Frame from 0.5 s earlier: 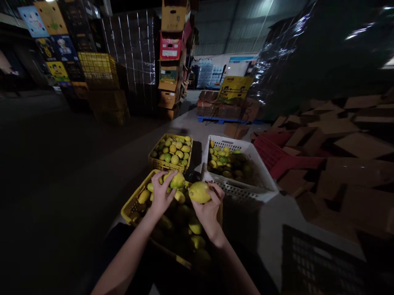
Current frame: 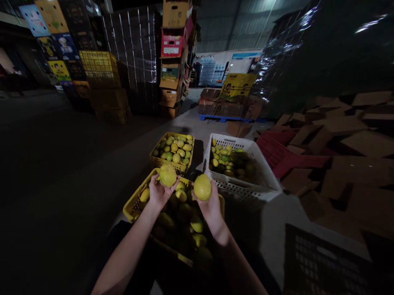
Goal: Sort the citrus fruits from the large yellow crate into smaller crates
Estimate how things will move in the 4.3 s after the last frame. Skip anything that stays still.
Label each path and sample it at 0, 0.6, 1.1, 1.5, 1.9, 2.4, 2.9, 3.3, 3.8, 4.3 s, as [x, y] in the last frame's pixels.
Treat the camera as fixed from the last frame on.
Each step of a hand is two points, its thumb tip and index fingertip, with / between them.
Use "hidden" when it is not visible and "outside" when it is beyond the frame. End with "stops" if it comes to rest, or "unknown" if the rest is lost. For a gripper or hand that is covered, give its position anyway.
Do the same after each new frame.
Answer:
greenish-yellow lemon: [167, 175] [174, 183] [174, 185] [173, 186] [171, 192] [169, 188] [168, 186] [169, 184] [168, 185] [167, 187]
smooth yellow lemon: [203, 188] [195, 191] [195, 190] [197, 191] [198, 196] [197, 194] [196, 190] [195, 190] [194, 189] [191, 192]
left hand: [161, 172]/[168, 167] [170, 174]/[178, 178] [170, 176]/[179, 178] [169, 176]/[176, 175] [171, 176]/[175, 179] [168, 176]/[172, 175] [166, 176]/[171, 172] stops
right hand: [209, 178]/[201, 181] [196, 177]/[192, 182] [197, 177]/[194, 182] [199, 179]/[195, 182] [199, 182]/[196, 185] [199, 179]/[194, 183] [199, 177]/[195, 181] [199, 178]/[195, 180] [198, 178]/[195, 180] [195, 179]/[191, 180]

